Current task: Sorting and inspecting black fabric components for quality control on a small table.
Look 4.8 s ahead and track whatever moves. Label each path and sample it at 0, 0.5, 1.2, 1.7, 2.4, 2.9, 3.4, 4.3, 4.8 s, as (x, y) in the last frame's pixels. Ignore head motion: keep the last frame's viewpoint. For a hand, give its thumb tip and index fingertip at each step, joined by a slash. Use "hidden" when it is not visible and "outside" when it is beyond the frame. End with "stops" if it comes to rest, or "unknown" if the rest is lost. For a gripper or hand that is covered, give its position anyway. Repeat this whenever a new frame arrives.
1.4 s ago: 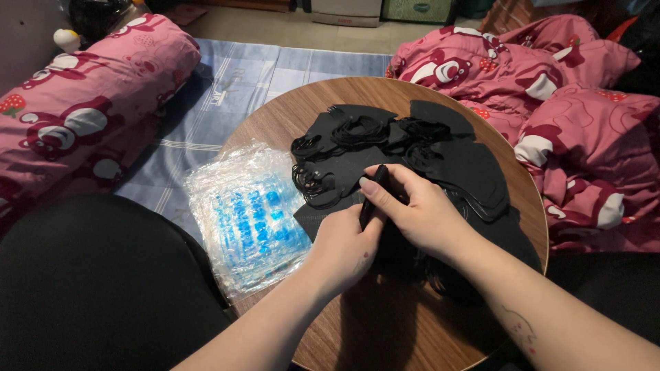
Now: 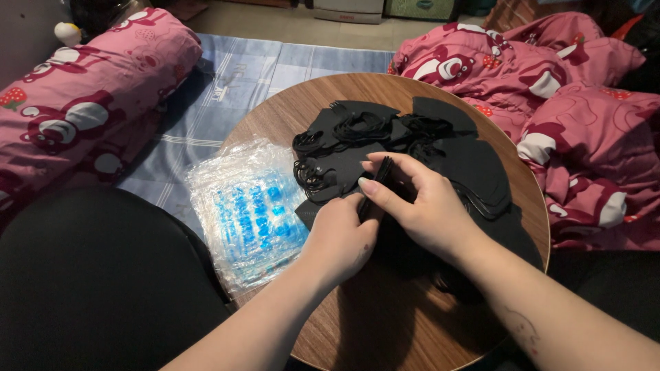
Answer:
stack of black face masks: (377, 188) (377, 187) (376, 190) (377, 189) (371, 186) (359, 183) (383, 195) (378, 198) (377, 192)
black folded face mask: (472, 169) (472, 169) (472, 169) (468, 165) (511, 106) (403, 183) (393, 195) hidden hidden
left hand: (372, 219)/(371, 218) (370, 218)/(370, 213) (372, 216)/(373, 205) (378, 180)/(368, 222) (365, 167)/(375, 205) (381, 162)/(403, 180) (413, 163)/(409, 191) (398, 201)/(394, 223) (385, 184)/(381, 216)
right hand: (362, 182)/(367, 156) (362, 185)/(365, 156) (378, 169)/(374, 148) (466, 181)/(500, 169) (546, 78)/(534, 74) (411, 160)/(410, 134) (396, 167)/(392, 141) (375, 180)/(364, 152) (396, 182)/(390, 130)

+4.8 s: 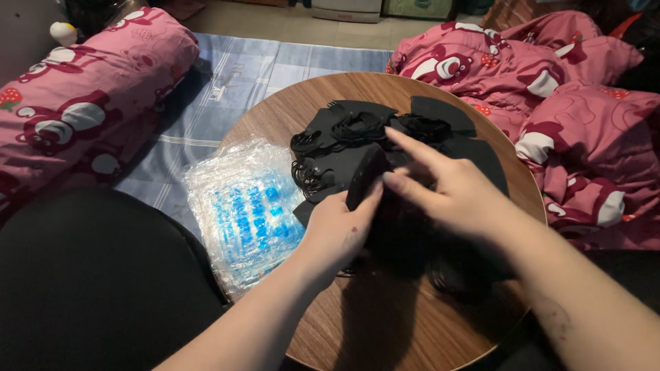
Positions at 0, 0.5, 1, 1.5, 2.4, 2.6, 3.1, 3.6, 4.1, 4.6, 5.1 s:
stack of black face masks: (375, 193) (356, 186) (357, 183) (358, 186) (357, 184) (375, 196) (383, 198) (381, 189) (380, 183) stops
black folded face mask: (481, 162) (472, 167) (473, 167) (474, 161) (398, 184) (395, 194) (393, 200) hidden hidden hidden hidden
left hand: (384, 184)/(380, 216) (346, 158)/(361, 179) (349, 160)/(364, 183) (351, 161)/(365, 185) (378, 165)/(394, 181) (394, 172)/(408, 182) (412, 179)/(406, 202) (385, 204)/(380, 209) (383, 201)/(375, 201) stops
right hand: (394, 182)/(388, 130) (470, 183)/(504, 168) (466, 192)/(503, 178) (468, 189)/(496, 187) (407, 156)/(408, 137) (398, 164)/(396, 145) (392, 169)/(391, 147) (360, 178)/(378, 148) (368, 179)/(376, 147) stops

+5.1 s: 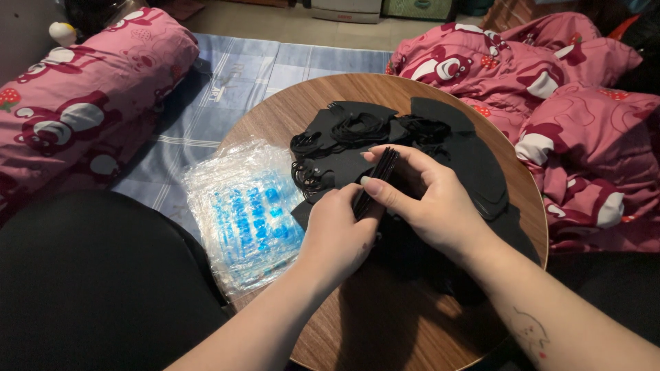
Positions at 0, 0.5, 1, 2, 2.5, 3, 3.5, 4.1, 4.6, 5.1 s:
stack of black face masks: (379, 183) (378, 185) (360, 185) (366, 186) (366, 191) (381, 196) (385, 199) (379, 199) (377, 195) (351, 190)
black folded face mask: (476, 168) (476, 168) (460, 160) (461, 148) (456, 145) (392, 195) (394, 200) hidden hidden hidden
left hand: (377, 204)/(372, 199) (374, 205)/(371, 200) (358, 170)/(364, 194) (361, 168)/(367, 198) (363, 169)/(374, 182) (410, 172)/(402, 194) (414, 181)/(403, 199) (398, 206)/(392, 224) (384, 190)/(379, 220) (341, 159)/(345, 197)
right hand: (367, 184)/(373, 148) (366, 185)/(372, 149) (444, 163)/(469, 151) (468, 169)/(493, 161) (478, 112)/(479, 110) (395, 163)/(396, 142) (392, 167)/(391, 149) (366, 192)/(356, 162) (386, 187)/(386, 132) (401, 160)/(401, 151)

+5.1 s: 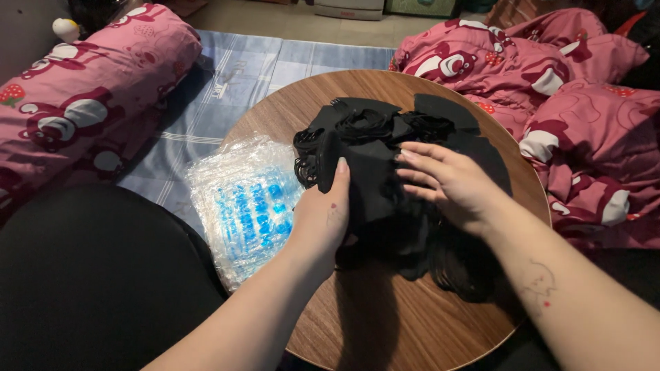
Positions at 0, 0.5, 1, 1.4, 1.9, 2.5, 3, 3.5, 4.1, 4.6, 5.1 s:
stack of black face masks: (353, 185) (354, 188) (364, 188) (363, 188) (392, 193) (395, 201) (387, 197) (379, 200) (377, 179) (389, 185) (396, 176)
black folded face mask: (483, 161) (483, 161) (456, 144) (431, 161) (403, 192) (404, 202) hidden hidden hidden hidden hidden
left hand: (343, 154)/(347, 192) (349, 158)/(348, 193) (357, 163)/(368, 185) (366, 159)/(394, 184) (398, 169)/(412, 186) (407, 182)/(417, 194) (401, 193)/(403, 213) (387, 195)/(380, 226) (376, 158)/(371, 193) (366, 145)/(373, 216) (246, 179)/(223, 196)
right hand: (403, 155)/(403, 146) (387, 176)/(380, 152) (481, 123)/(511, 110) (444, 131)/(455, 114) (399, 156)/(399, 138) (395, 165)/(389, 147) (381, 177)/(372, 130) (372, 195)/(358, 167) (429, 203)/(415, 174) (401, 182)/(392, 174) (406, 170)/(403, 164)

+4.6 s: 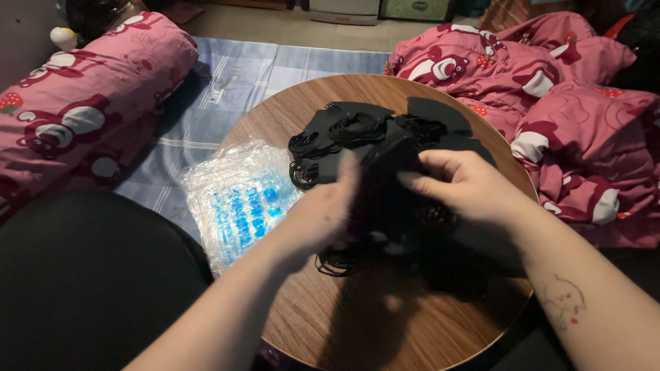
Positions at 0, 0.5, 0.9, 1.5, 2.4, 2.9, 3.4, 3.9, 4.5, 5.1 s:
stack of black face masks: (384, 188) (390, 178) (392, 184) (385, 171) (372, 204) (373, 209) (399, 215) (398, 212) (389, 192) (380, 195)
clear plastic bag with blue print: (246, 214) (255, 215) (256, 211) (331, 167) (361, 158) (384, 160) (351, 133) (354, 146) (374, 178) (397, 195)
left hand: (358, 149)/(368, 218) (243, 183)/(222, 200) (234, 168)/(224, 192) (337, 162)/(334, 177) (349, 180)/(362, 178) (357, 184)/(376, 170) (373, 202)/(397, 167) (378, 198)/(392, 164) (429, 252)/(453, 220) (323, 165)/(329, 172)
right hand: (395, 184)/(386, 177) (400, 173)/(397, 167) (402, 179)/(400, 175) (400, 145)/(382, 156) (385, 195)/(369, 174) (380, 208)/(364, 186) (398, 161)/(397, 166) (387, 174)/(380, 163) (404, 178)/(398, 174) (385, 187)/(398, 160)

